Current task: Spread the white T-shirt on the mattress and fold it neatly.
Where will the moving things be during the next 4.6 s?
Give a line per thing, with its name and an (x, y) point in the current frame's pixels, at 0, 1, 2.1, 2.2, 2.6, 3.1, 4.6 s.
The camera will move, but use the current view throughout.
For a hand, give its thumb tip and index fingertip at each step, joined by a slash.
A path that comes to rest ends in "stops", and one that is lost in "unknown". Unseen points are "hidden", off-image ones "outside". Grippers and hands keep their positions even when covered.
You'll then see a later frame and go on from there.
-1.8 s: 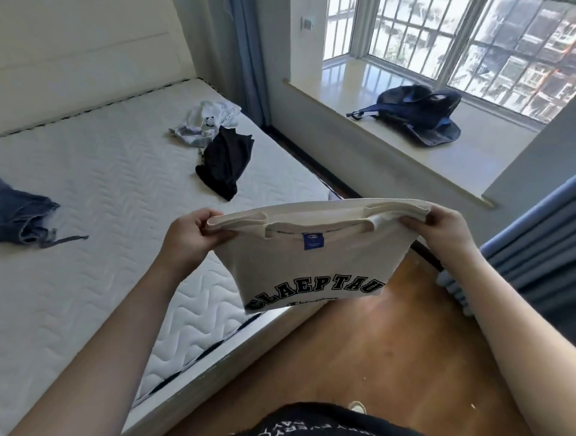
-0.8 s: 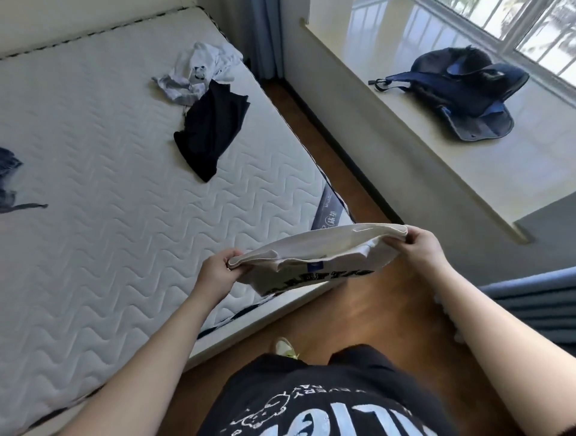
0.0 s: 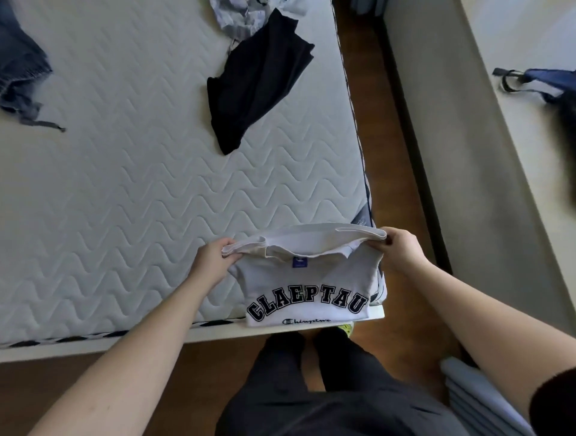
white T-shirt with black lettering: (306, 280) (312, 239) (309, 229) (310, 232) (310, 235) (309, 246) (309, 246)
left hand: (242, 255)/(239, 252) (262, 188)/(256, 182) (259, 258)/(257, 267) (258, 266)/(257, 278) (263, 282)/(264, 280) (257, 284)/(247, 282) (221, 296)/(215, 249)
right hand: (368, 243)/(369, 242) (348, 178)/(356, 177) (358, 257)/(371, 267) (362, 260)/(372, 273) (363, 269)/(369, 277) (368, 269)/(377, 264) (310, 297)/(326, 252)

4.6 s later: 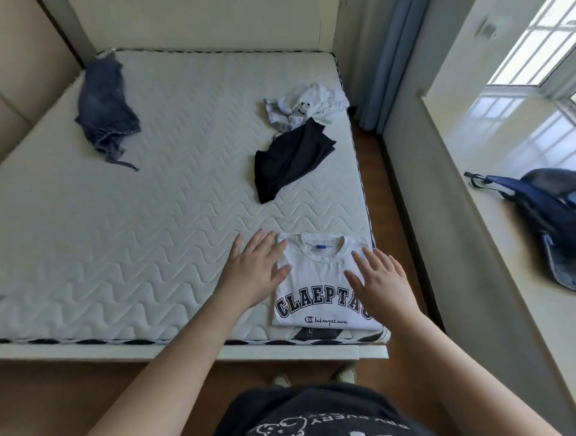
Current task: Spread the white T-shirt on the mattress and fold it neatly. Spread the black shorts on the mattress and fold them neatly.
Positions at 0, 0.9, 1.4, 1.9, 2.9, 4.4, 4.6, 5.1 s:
left hand: (287, 263)/(283, 236) (390, 260)/(380, 213) outside/(554, 244) (564, 247)/(533, 218) (487, 127)/(464, 113) (331, 84)/(311, 86) (320, 86)/(302, 90) (291, 111)/(275, 113)
right hand: (348, 271)/(356, 251) (487, 289)/(497, 266) outside outside (529, 120)/(522, 106) (340, 63)/(328, 65) (322, 66)/(310, 69) (289, 93)/(278, 93)

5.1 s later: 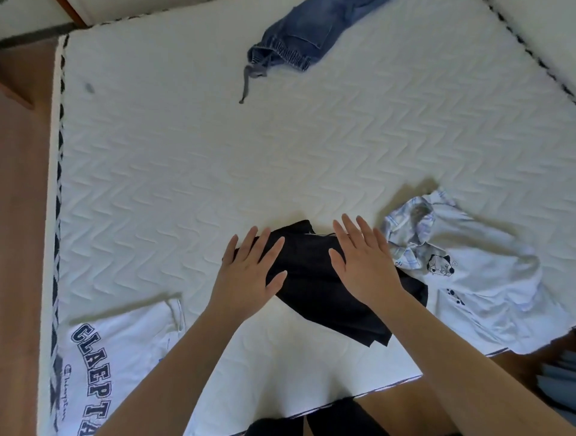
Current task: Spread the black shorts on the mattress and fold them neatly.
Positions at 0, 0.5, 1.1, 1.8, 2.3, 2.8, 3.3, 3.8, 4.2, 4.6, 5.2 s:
black drawstring shorts: (320, 283) (320, 283) (321, 290) (320, 281) (313, 303) (282, 375) (371, 419) outside outside outside (195, 345)
left hand: (282, 270)/(276, 240) (298, 238)/(296, 220) (303, 235)/(300, 222) (295, 229)/(290, 232) (305, 236)/(310, 244) (333, 273)/(293, 232) (306, 325)/(316, 304) (281, 359)/(295, 375) (101, 266)/(67, 295) (31, 240)/outside outside
right hand: (334, 249)/(340, 224) (316, 234)/(320, 216) (310, 242)/(316, 226) (311, 243)/(314, 234) (338, 268)/(335, 263) (365, 258)/(364, 277) (418, 273)/(399, 287) (376, 399)/(385, 326) (334, 365)/(385, 313) (325, 337)/(409, 316) (462, 161)/(515, 126)

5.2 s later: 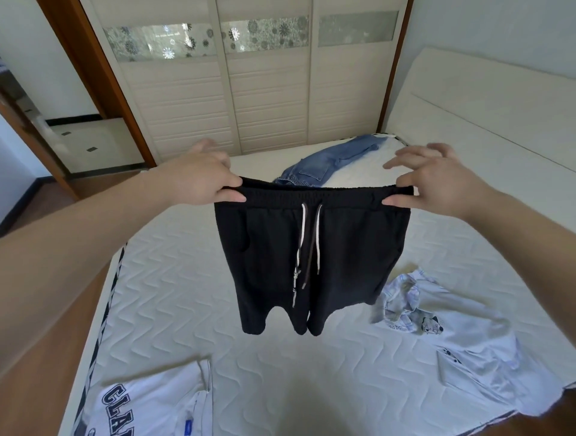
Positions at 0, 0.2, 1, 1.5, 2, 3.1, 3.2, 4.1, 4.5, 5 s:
black drawstring shorts: (311, 252) (318, 242) (338, 238) (345, 233) (335, 236) (320, 259) (324, 260) (340, 290) (334, 275) (344, 304)
left hand: (240, 197)/(220, 194) (254, 181)/(232, 180) (266, 172)/(244, 167) (276, 151)/(262, 145) (279, 167)/(274, 168) (275, 203)/(268, 207) (274, 200)/(272, 204) (317, 230)/(322, 231) (323, 218)/(327, 219) (328, 246)/(317, 222)
right hand: (388, 201)/(403, 193) (392, 186)/(423, 192) (423, 177)/(432, 181) (435, 157)/(431, 144) (417, 173)/(415, 171) (402, 211)/(387, 202) (402, 213)/(386, 202) (358, 242)/(353, 229) (347, 237)/(337, 224) (375, 231)/(353, 226)

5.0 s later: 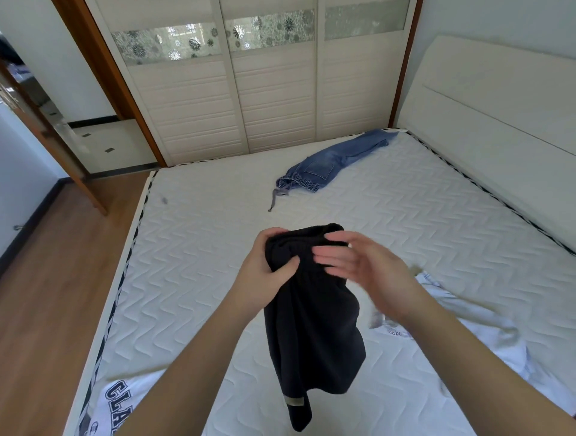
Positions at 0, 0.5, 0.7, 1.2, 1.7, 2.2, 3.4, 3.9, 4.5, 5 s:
black drawstring shorts: (312, 319) (290, 319) (295, 309) (315, 297) (296, 303) (321, 269) (284, 301) (279, 357) (333, 398) (321, 381)
left hand: (298, 258)/(289, 233) (286, 262)/(289, 242) (271, 266)/(272, 247) (281, 276)/(292, 222) (322, 243)/(308, 232) (343, 218)/(346, 204) (227, 261)/(220, 244) (187, 359)/(188, 345) (250, 390)/(247, 374) (239, 373)/(235, 371)
right hand: (349, 243)/(326, 238) (333, 285)/(336, 266) (336, 271)/(345, 259) (303, 241)/(314, 215) (359, 270)/(352, 268) (395, 312)/(359, 318) (376, 295)/(370, 281) (379, 321)/(374, 324) (405, 344)/(399, 344) (334, 311)/(332, 312)

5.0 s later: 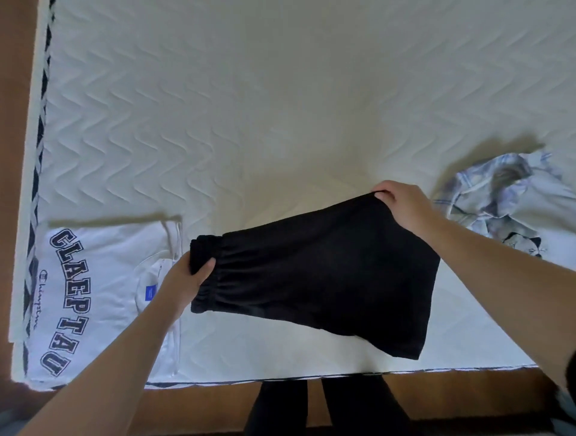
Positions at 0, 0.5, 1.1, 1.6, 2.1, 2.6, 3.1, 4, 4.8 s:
black drawstring shorts: (328, 270) (325, 261) (319, 264) (319, 264) (319, 264) (319, 266) (315, 265) (317, 262) (305, 267)
left hand: (215, 258)/(211, 252) (214, 235)/(200, 233) (294, 235)/(297, 218) (383, 215)/(387, 198) (404, 218)/(410, 207) (383, 198)/(376, 183) (350, 188)/(344, 183) (354, 193)/(352, 186) (309, 250)/(321, 244)
right hand: (378, 193)/(372, 193) (348, 179)/(347, 173) (434, 250)/(439, 242) (418, 217)/(426, 215) (442, 204)/(444, 199) (411, 216)/(423, 209) (416, 201)/(429, 206) (391, 225)/(389, 198) (415, 281)/(398, 262)

